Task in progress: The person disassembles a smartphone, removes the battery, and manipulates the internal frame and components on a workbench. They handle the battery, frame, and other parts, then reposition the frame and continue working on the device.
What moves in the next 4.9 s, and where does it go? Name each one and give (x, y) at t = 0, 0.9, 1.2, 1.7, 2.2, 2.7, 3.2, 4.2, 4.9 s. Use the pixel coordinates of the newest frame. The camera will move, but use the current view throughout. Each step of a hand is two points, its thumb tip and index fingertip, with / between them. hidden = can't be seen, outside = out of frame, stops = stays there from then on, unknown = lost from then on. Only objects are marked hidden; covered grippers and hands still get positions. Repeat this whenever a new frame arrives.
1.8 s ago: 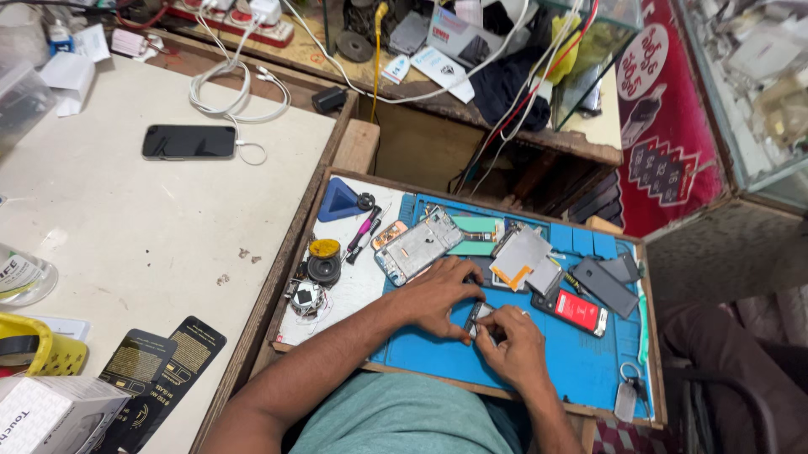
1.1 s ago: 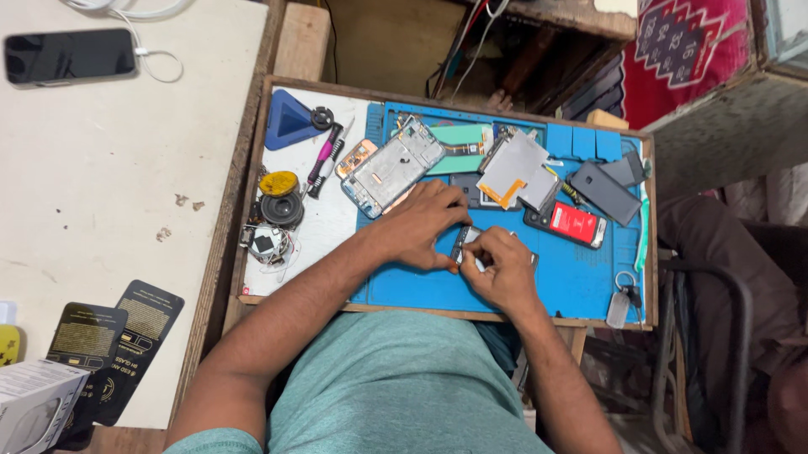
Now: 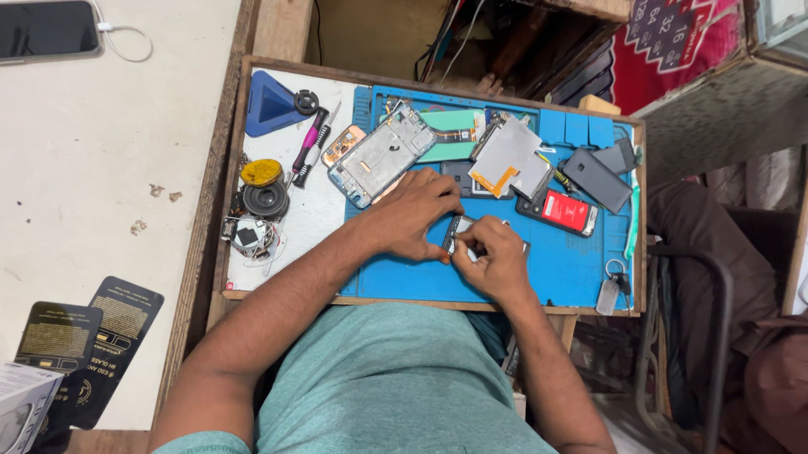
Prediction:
left hand: (442, 262)/(457, 212) (441, 259)/(457, 213) (442, 263)/(457, 212) (452, 256)/(462, 211) (462, 230)/(460, 221) (406, 74)/outside (444, 266)/(469, 209) stops
right hand: (457, 243)/(463, 239) (455, 245)/(461, 241) (464, 237)/(467, 232) (474, 228)/(476, 218) (470, 235)/(472, 225) (469, 237)/(468, 228) (466, 238)/(464, 231) (460, 245)/(462, 239) (464, 236)/(467, 233)

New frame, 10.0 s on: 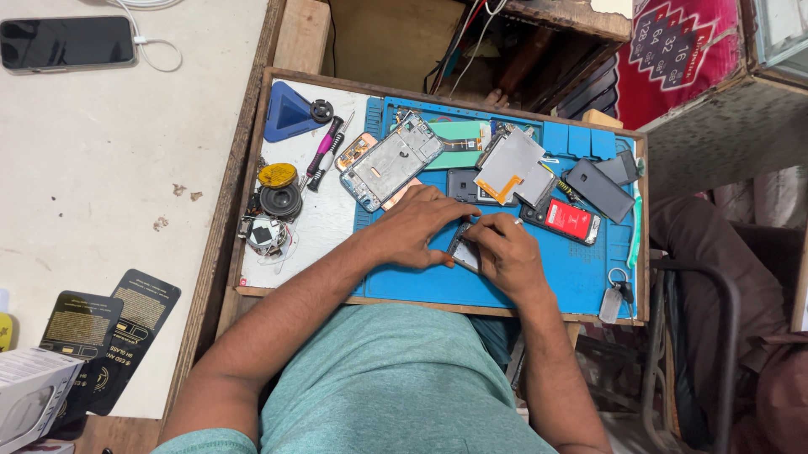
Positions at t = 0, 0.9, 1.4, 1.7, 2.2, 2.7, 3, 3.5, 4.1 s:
black phone chassis with silver inner plate: (480, 256) (478, 257) (477, 259) (478, 261) (477, 257) (477, 259) (477, 258) (488, 257) (511, 243)
left hand: (449, 273)/(476, 211) (447, 270)/(483, 204) (447, 269)/(484, 207) (449, 270)/(485, 210) (446, 269)/(484, 209) (449, 268)/(484, 210) (448, 267)/(486, 211) (453, 268)/(485, 208) (474, 240)/(477, 213)
right hand: (473, 238)/(468, 232) (476, 238)/(469, 232) (472, 243)/(466, 238) (470, 245)/(465, 239) (474, 239)/(471, 234) (474, 239)/(470, 232) (474, 240)/(469, 233) (516, 225)/(518, 221) (542, 225)/(544, 217)

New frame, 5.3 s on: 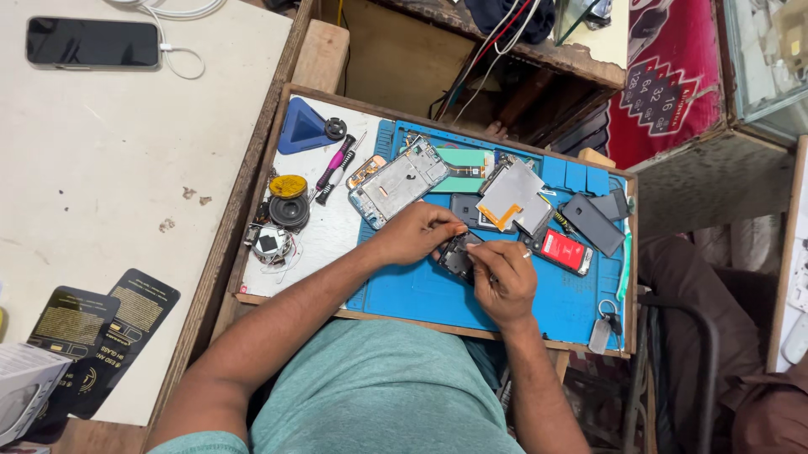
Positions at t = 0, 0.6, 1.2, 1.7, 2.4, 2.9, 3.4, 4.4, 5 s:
right hand: (471, 252)/(472, 247) (465, 254)/(463, 249) (464, 261)/(464, 255) (473, 265)/(477, 259) (475, 275)/(477, 271) (478, 268)/(480, 270) (466, 255)/(469, 247) (460, 264)/(461, 259) (462, 262)/(463, 255)

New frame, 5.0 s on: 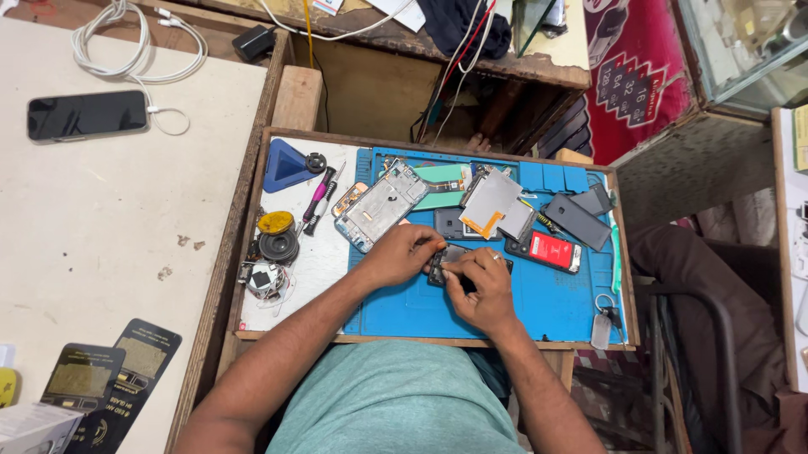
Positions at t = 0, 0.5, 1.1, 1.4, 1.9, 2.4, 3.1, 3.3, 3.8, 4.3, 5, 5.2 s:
right hand: (447, 274)/(447, 267) (466, 268)/(467, 260) (447, 270)/(448, 262) (442, 271)/(443, 265) (441, 273)/(443, 266) (444, 271)/(445, 265) (443, 277)/(445, 272) (444, 274)/(446, 267) (445, 275)/(447, 269) (449, 273)/(451, 269) (452, 273)/(455, 266) (473, 273)/(478, 269)

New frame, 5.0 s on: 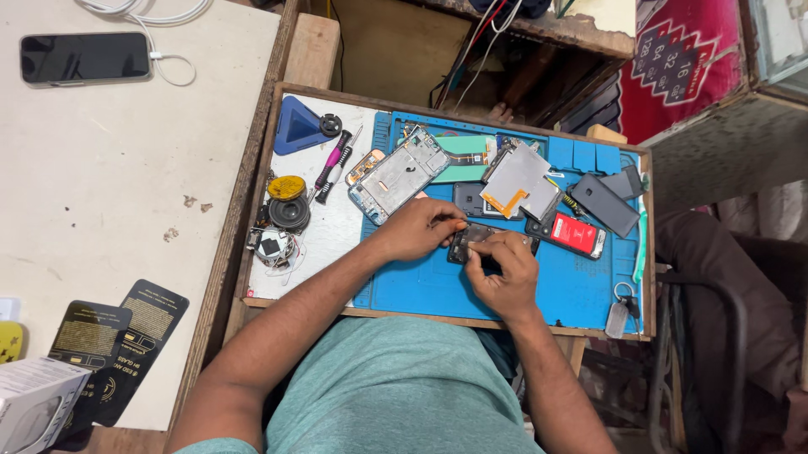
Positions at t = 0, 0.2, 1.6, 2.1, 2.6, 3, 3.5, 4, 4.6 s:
black phone chassis with silver inner plate: (491, 247) (491, 249) (494, 241) (434, 129) (396, 105) (394, 117) hidden hidden hidden
left hand: (461, 225)/(464, 225) (464, 226)/(469, 223) (462, 263)/(472, 214) (382, 164)/(424, 147) (347, 154)/(388, 128) (395, 155)/(407, 140) (440, 89)/(411, 45) (429, 105)/(395, 107) (424, 188)/(412, 131)
right hand: (471, 254)/(475, 247) (494, 255)/(500, 251) (615, 249)/(615, 251) (621, 242)/(617, 240) (615, 237)/(612, 228) (623, 238)/(619, 224) (583, 237)/(582, 227) (593, 245)/(591, 236) (589, 246)/(594, 238)

